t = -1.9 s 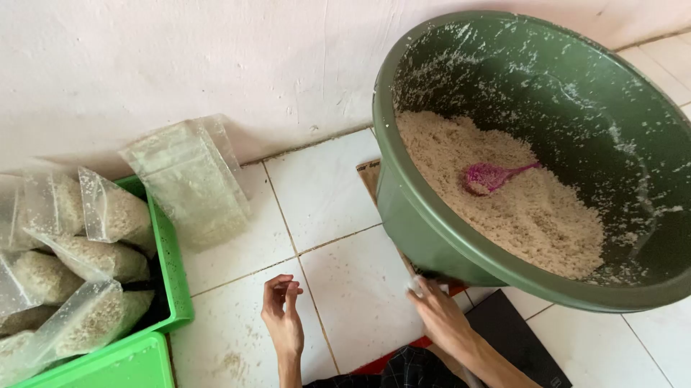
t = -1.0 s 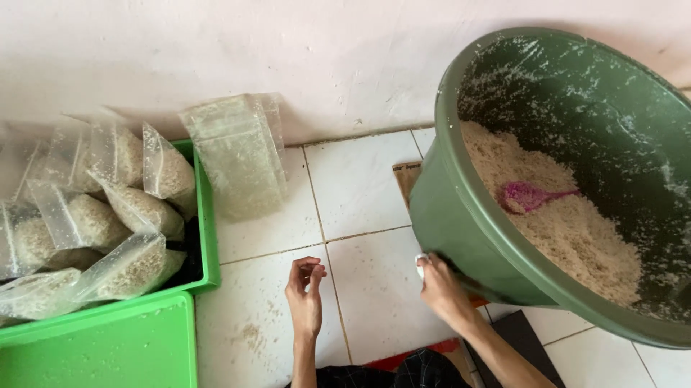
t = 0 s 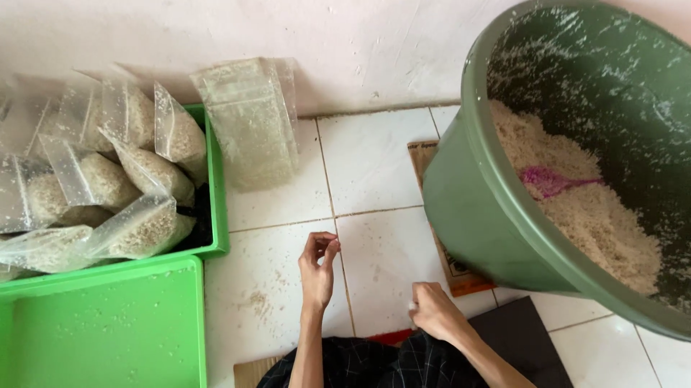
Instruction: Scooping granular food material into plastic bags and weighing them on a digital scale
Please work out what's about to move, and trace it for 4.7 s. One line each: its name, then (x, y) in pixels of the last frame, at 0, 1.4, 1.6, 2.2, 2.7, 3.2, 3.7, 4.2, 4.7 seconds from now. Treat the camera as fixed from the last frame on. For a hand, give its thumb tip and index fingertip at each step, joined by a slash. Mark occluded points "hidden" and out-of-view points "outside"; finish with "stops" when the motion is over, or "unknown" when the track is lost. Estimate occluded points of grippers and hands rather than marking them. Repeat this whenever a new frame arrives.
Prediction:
small crumpled white tissue: (412, 308) hidden hidden (381, 275) (392, 212) (392, 200) (393, 186) (386, 175) (381, 165)
left hand: (335, 243)/(337, 240) (328, 241)/(329, 238) (323, 241)/(324, 235) (323, 239)/(325, 236) (307, 243)/(303, 232) (307, 242)/(304, 232) (284, 245)/(277, 233) (278, 247)/(270, 236) (275, 246)/(267, 236)
right hand: (415, 313)/(418, 310) (371, 249)/(377, 241) (356, 285)/(334, 269) (390, 299)/(379, 281) (396, 222)/(387, 208) (367, 247)/(350, 237) (398, 198)/(388, 187) (301, 258)/(301, 257) (385, 180)/(377, 169)

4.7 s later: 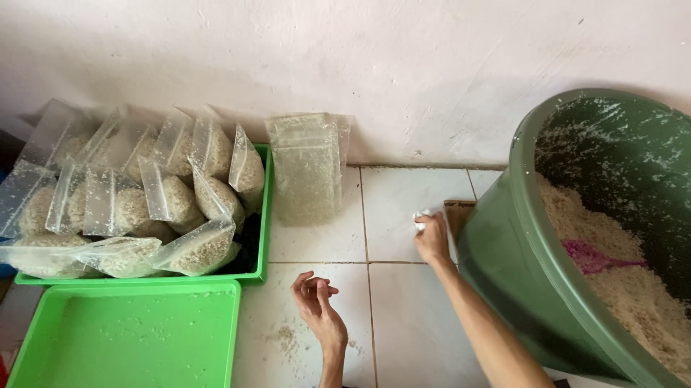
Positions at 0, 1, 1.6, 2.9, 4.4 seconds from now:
small crumpled white tissue: (421, 219) (423, 249) (332, 305) (296, 235) (380, 288)
left hand: (320, 283)/(314, 273) (292, 296)/(288, 288) (295, 293)/(290, 286) (286, 301)/(276, 293) (289, 300)/(282, 290)
right hand: (425, 234)/(417, 223) (427, 257)/(420, 244) (337, 317)/(328, 310) (310, 252)/(288, 241) (381, 298)/(374, 287)

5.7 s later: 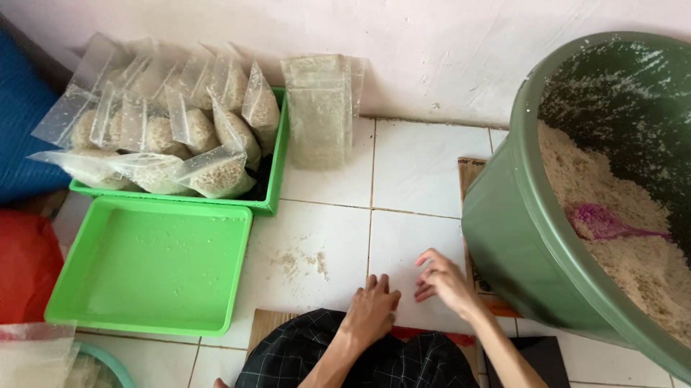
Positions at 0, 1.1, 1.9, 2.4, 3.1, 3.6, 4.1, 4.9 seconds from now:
small crumpled white tissue: hidden (304, 263) (307, 256) hidden hidden (323, 274) (338, 240) hidden
left hand: (387, 310)/(393, 302) (309, 275)/(312, 267) (317, 264)/(314, 260) (288, 261)/(288, 262) (314, 255)/(321, 260) (332, 280)/(335, 274) (330, 248)/(336, 249) (325, 228)/(329, 223)
right hand: (429, 278)/(414, 265) (408, 249)/(395, 237) (379, 222)/(376, 217) (388, 226)/(386, 223) (389, 230)/(385, 225) stops

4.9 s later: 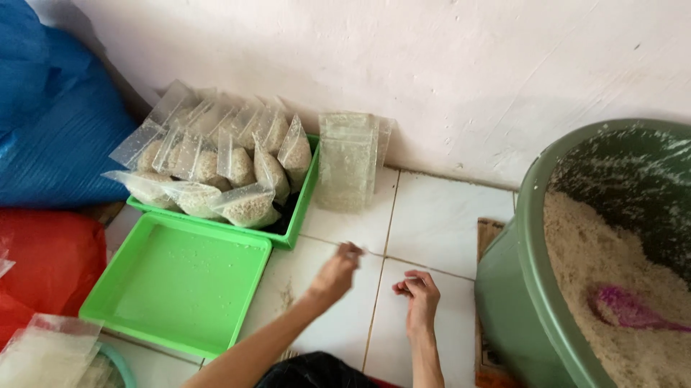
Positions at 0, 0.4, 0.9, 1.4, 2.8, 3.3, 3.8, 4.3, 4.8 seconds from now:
left hand: (345, 269)/(350, 265) (350, 229)/(360, 220) (319, 208)/(319, 202) (310, 253)/(309, 242) (293, 297)/(294, 294) (400, 256)/(403, 258) (373, 229)/(386, 207) (356, 233)/(353, 227) (360, 225)/(363, 214)
right hand: (408, 282)/(406, 274) (405, 281)/(401, 272) (397, 279)/(393, 269) (396, 279)/(390, 272) (395, 279)/(389, 271) (422, 287)/(424, 278) (415, 284)/(415, 277) stops

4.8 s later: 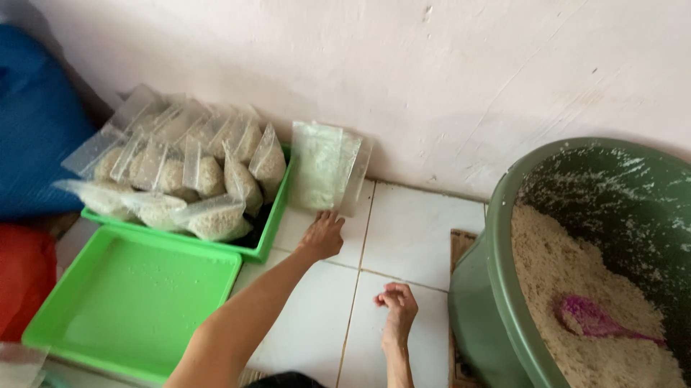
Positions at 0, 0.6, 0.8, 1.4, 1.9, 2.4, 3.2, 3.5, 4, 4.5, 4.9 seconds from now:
small crumpled white tissue: hidden hidden hidden hidden (341, 283) (361, 284) (413, 281) (409, 286) (401, 296) hidden hidden
small stack of empty clear plastic bags: (327, 168) (321, 193) stops
left hand: (335, 236)/(339, 225) (304, 249)/(316, 234) (281, 263)/(292, 249) (306, 263)/(315, 251) (338, 293)/(347, 266) (356, 277)/(354, 273) (307, 276)/(293, 262) (293, 273)/(281, 264) (282, 274)/(269, 265) (277, 268)/(264, 261) (278, 267)/(264, 255)
right hand: (385, 297)/(385, 291) (387, 295)/(386, 287) (389, 295)/(386, 288) (385, 296)/(382, 287) (375, 298)/(372, 283) (362, 294)/(364, 274) (410, 286)/(410, 276) (339, 291)/(333, 284) (398, 296)/(390, 282) (326, 320)/(326, 315) (335, 290)/(334, 281)

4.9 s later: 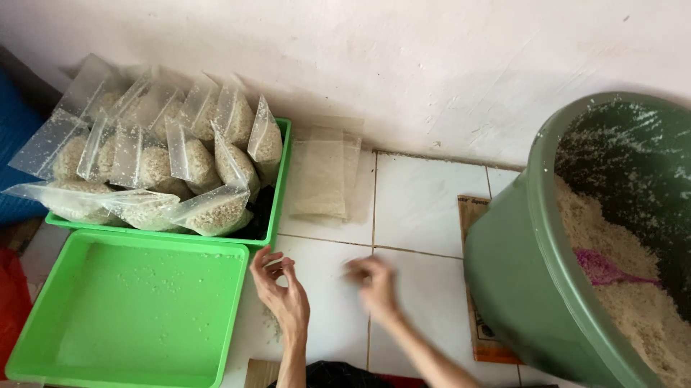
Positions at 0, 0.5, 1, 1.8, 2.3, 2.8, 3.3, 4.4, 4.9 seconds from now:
small crumpled white tissue: hidden hidden (330, 245) (354, 268) (330, 291) (300, 345) (291, 325) hidden (283, 345)
left hand: (287, 259)/(270, 246) (290, 258)/(275, 247) (298, 257)/(283, 240) (334, 268)/(328, 247) (322, 270)/(314, 248) (244, 336)/(243, 315) (243, 335)/(239, 314) (286, 322)/(301, 302) (273, 347)/(279, 338)
right hand: (345, 275)/(344, 267) (382, 252)/(373, 238) (329, 248)/(320, 241) (352, 273)/(344, 267) (327, 297)/(328, 294) (318, 353)/(305, 355) (290, 326)/(294, 321) (350, 292)/(345, 285) (351, 290)/(346, 284)

